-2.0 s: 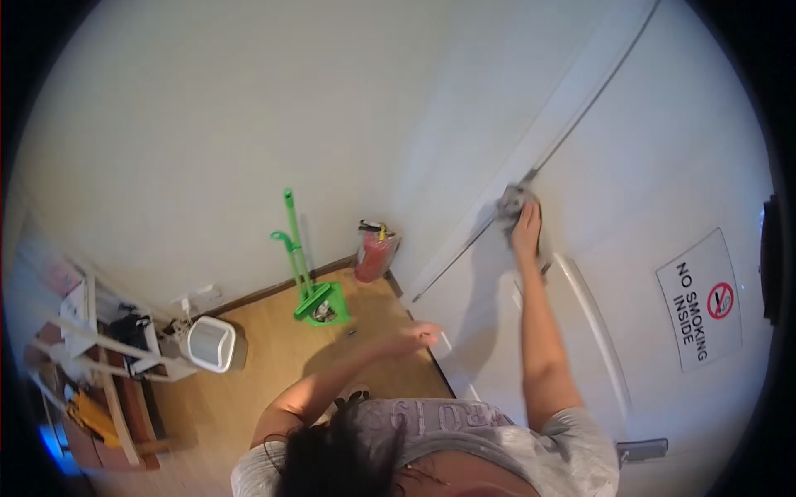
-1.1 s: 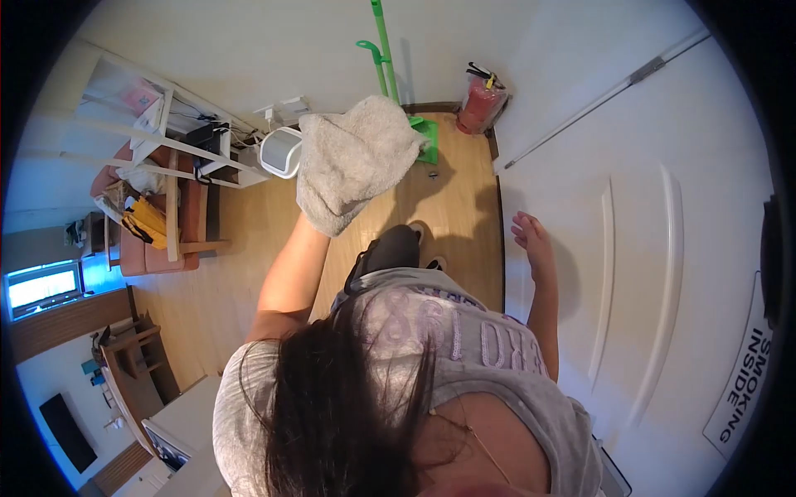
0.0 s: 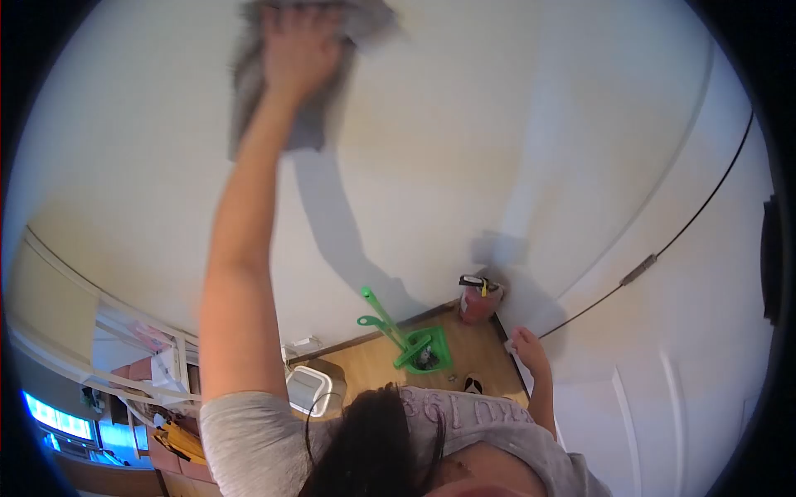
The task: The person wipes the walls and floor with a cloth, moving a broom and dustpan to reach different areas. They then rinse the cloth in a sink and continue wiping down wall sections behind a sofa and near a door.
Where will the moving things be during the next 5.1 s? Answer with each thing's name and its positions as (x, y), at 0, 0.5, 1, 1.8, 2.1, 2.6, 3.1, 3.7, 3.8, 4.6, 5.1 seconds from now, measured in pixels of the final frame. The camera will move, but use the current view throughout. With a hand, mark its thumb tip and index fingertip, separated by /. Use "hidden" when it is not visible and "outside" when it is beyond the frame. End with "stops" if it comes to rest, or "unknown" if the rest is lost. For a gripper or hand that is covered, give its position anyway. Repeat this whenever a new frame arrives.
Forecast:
grey cleaning cloth: (296, 75) (403, 28) (448, 60) (490, 132) (485, 190) (481, 201) (561, 202) (564, 195) (544, 212) (522, 235) (515, 304)
left hand: (332, 39)/(333, 11) (432, 11)/outside (474, 48)/(489, 33) (504, 127)/(516, 109) (490, 194)/(500, 178) (479, 208)/(494, 196) (573, 217)/(561, 200) (585, 208)/(572, 190) (559, 215)/(554, 205) (530, 232)/(533, 240) (517, 306)/(519, 305)
right hand: (514, 332)/(512, 329) (530, 287)/(524, 287) (535, 296)/(529, 297) (566, 344)/(561, 344) (549, 337)/(546, 339) (555, 361)/(553, 361) (605, 278)/(614, 261) (619, 255)/(658, 244) (620, 255)/(658, 245) (619, 254)/(650, 238) (532, 303)/(533, 294)

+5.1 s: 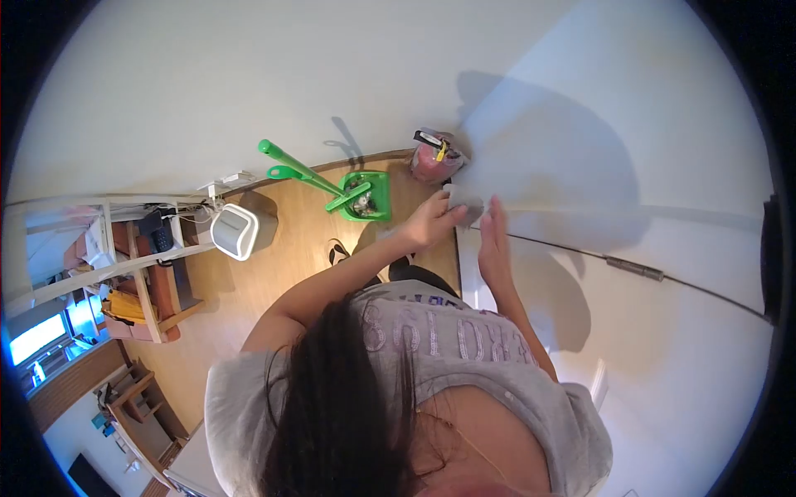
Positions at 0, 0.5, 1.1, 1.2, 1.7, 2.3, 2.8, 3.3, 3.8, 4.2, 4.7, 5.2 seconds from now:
grey cleaning cloth: (463, 205) (388, 142) (391, 116) (393, 124) outside hidden hidden hidden (114, 93) hidden hidden (93, 150)
left hand: (464, 210)/(468, 206) (321, 235)/(325, 217) (266, 227)/(270, 215) (254, 213)/(259, 200) (191, 238)/(192, 224) (181, 250)/(179, 236) (178, 254)/(175, 240) (184, 223)/(182, 207) (187, 232)/(184, 216) (180, 232)/(178, 219) (177, 247)/(175, 233) (121, 200)/(133, 177)
right hand: (486, 215)/(491, 199) (395, 125)/(402, 119) (379, 115)/(377, 113) (378, 121)/(377, 119) outside unknown

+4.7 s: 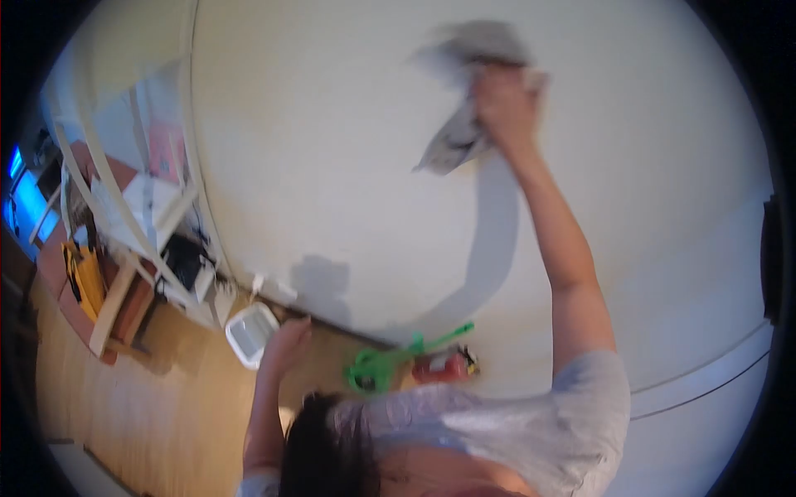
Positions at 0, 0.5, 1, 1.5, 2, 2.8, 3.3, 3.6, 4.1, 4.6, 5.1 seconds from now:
grey cleaning cloth: (473, 87) (392, 193) (424, 103) outside outside outside (284, 67) (227, 130) (335, 126) (245, 115) (415, 184)
left hand: (309, 335)/(308, 320) (348, 256)/(359, 248) (463, 162)/(460, 134) outside outside outside unknown
right hand: (481, 98)/(483, 80) (389, 200)/(385, 177) (550, 150)/(574, 121) (555, 135)/(579, 114) stops

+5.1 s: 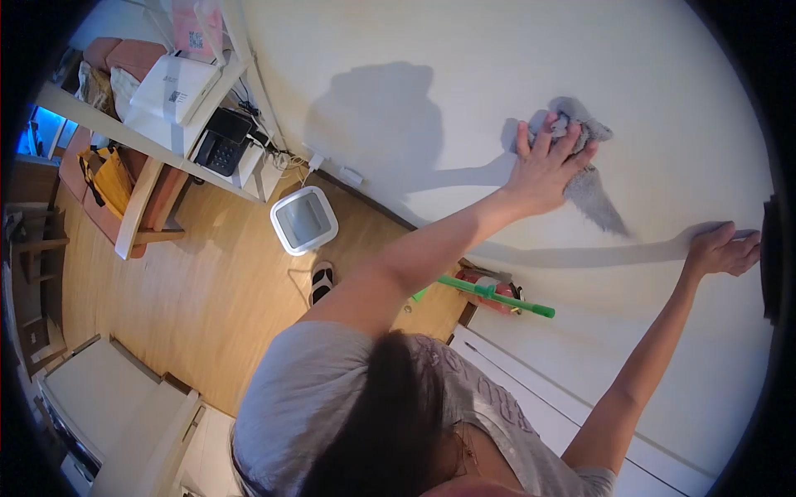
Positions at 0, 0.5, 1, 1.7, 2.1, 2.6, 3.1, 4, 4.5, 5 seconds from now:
grey cleaning cloth: (575, 149) (567, 156) (557, 143) (571, 170) (588, 190) (360, 188) outside (295, 59) (380, 131) (353, 120)
left hand: (556, 171)/(570, 138) (568, 178)/(576, 146) (560, 156)/(564, 132) (548, 172)/(573, 157) (575, 194)/(604, 172) (357, 171)/(342, 160) outside (322, 58)/(296, 51) (371, 122)/(367, 121) (359, 110)/(349, 115)
right hand: (733, 219)/(758, 227) (729, 221)/(753, 230) (729, 226)/(755, 233) (730, 237)/(755, 240) (728, 224)/(754, 233) (730, 229)/(757, 236) (724, 194)/(757, 197) (727, 203)/(759, 209) (730, 211)/(755, 220) (737, 217)/(750, 220)

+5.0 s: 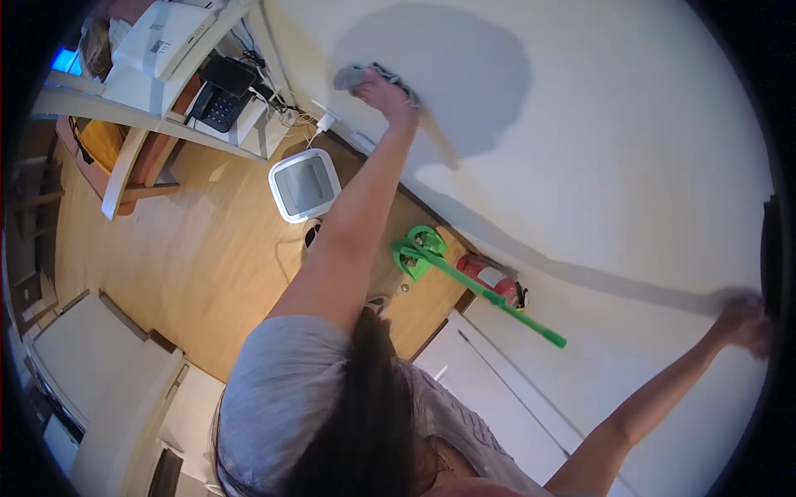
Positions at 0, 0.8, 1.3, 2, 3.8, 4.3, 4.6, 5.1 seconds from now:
grey cleaning cloth: (373, 82) (375, 82) (410, 172) (410, 178) (409, 186) (401, 180) (396, 177) (387, 172)
left hand: (381, 71)/(368, 75) (391, 74)/(353, 65) (423, 173)/(419, 159) (417, 187)/(416, 176) (417, 186)/(416, 178) unknown

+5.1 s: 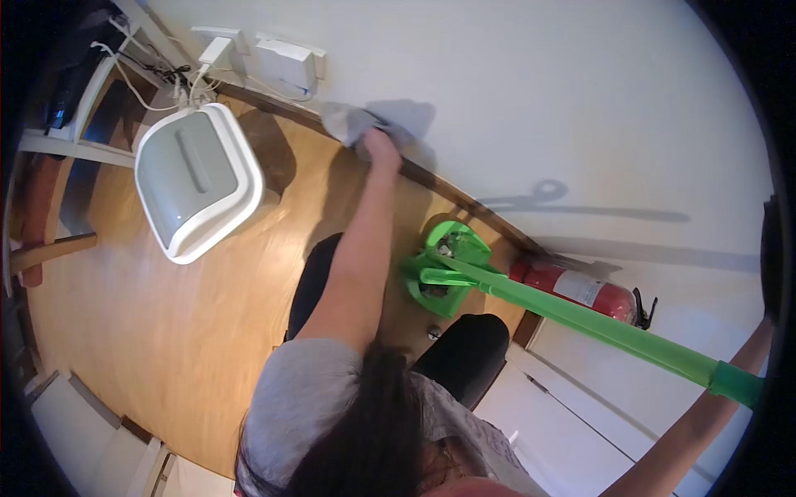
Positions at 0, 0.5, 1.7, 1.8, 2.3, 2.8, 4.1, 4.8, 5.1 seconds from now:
grey cleaning cloth: (361, 128) (345, 125) (262, 35) (275, 37) (351, 62) (387, 93) (521, 224) (552, 216) (514, 219)
left hand: (367, 120)/(375, 113) (362, 124)/(371, 121) (298, 53)/(284, 41) (288, 44)/(278, 36) (367, 69)/(362, 50) (411, 108)/(403, 97) unknown

